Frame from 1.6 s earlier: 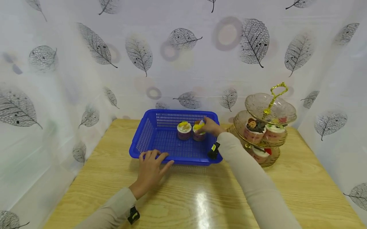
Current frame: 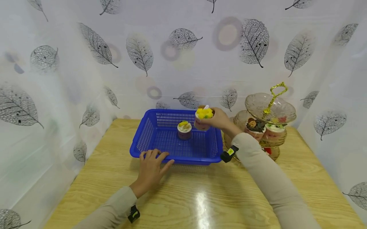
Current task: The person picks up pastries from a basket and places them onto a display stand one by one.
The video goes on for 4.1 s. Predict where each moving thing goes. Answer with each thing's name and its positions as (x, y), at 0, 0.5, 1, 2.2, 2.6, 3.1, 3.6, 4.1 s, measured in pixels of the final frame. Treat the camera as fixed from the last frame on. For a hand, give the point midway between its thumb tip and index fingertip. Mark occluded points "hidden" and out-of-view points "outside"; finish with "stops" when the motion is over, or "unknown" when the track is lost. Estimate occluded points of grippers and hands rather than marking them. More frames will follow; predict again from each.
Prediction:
cupcake with yellow mango cubes: (204, 118) (215, 122) (236, 138) (242, 156) (245, 154) (248, 153) (251, 152) (253, 153)
right hand: (201, 117) (215, 119) (238, 135) (245, 153) (247, 151) (249, 150) (251, 152) (254, 152)

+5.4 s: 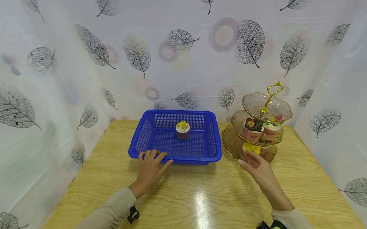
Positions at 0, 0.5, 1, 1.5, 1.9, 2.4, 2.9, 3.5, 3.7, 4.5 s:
cupcake with white cream and yellow slice: (182, 130) (182, 130) (182, 130) (182, 130) (182, 130) (183, 131) (185, 121) (208, 120) (220, 123) (236, 151)
right hand: (244, 155) (206, 118) (187, 112) (185, 121) (183, 128) (183, 130) (184, 119) (208, 116) (221, 120) (239, 149)

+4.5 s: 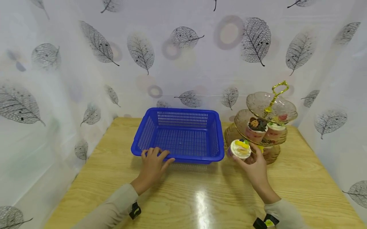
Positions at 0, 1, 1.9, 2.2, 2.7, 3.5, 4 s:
cupcake with white cream and yellow slice: (239, 151) (237, 146) (240, 144) (239, 144) (240, 143) (241, 144) hidden

